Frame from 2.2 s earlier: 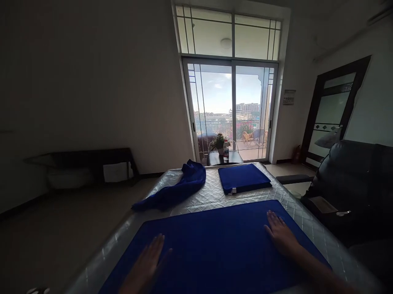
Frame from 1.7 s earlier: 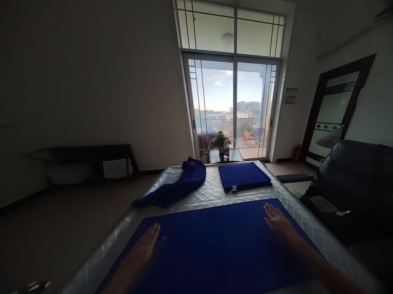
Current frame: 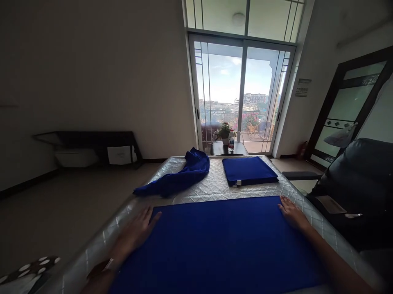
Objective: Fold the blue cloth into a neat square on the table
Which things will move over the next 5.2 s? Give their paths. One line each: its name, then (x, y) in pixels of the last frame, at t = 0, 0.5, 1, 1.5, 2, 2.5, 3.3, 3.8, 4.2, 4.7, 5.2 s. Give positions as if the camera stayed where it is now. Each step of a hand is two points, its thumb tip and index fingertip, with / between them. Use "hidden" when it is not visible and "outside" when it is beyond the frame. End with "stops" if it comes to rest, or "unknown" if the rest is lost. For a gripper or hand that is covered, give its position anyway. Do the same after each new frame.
left hand: (159, 215)/(151, 207) (160, 215)/(152, 207) (160, 215)/(153, 206) (159, 214)/(152, 206) (184, 212)/(186, 201) (224, 212)/(218, 202) (164, 212)/(158, 204) (180, 207)/(174, 199) (226, 214)/(223, 203) (161, 213)/(155, 205) (164, 210)/(158, 203)
right hand: (281, 206)/(281, 198) (281, 206)/(281, 198) (282, 206)/(281, 197) (235, 211)/(232, 200) (224, 212)/(225, 201) (224, 213)/(223, 201) (280, 203)/(279, 196) unknown

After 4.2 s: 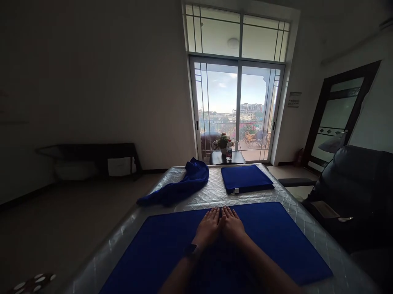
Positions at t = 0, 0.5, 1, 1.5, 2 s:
left hand: (224, 219)/(221, 210) (162, 221)/(157, 214) (166, 218)/(160, 211) (225, 226)/(222, 215) (158, 242)/(155, 230)
right hand: (220, 221)/(219, 209) (277, 209)/(277, 203) (273, 209)/(274, 201) (220, 231)/(218, 215) (274, 220)/(275, 210)

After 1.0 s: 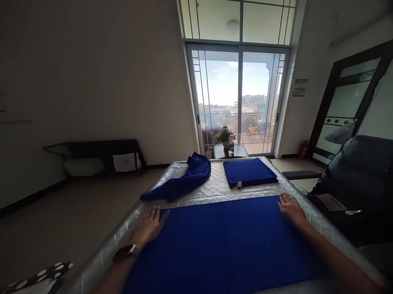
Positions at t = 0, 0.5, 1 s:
left hand: (169, 213)/(162, 206) (228, 221)/(224, 210) (162, 237)/(158, 225)
right hand: (278, 204)/(278, 195) (223, 226)/(221, 210) (279, 214)/(279, 204)

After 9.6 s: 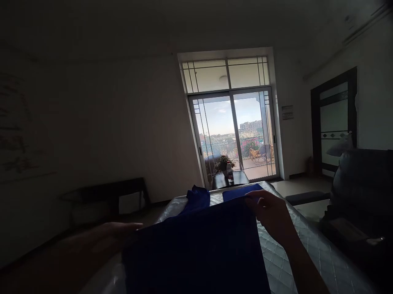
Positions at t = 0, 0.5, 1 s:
blue cloth: (200, 257) (204, 248) (221, 260)
right hand: (246, 199)/(244, 198) (264, 189)/(265, 186) (244, 192)/(246, 188)

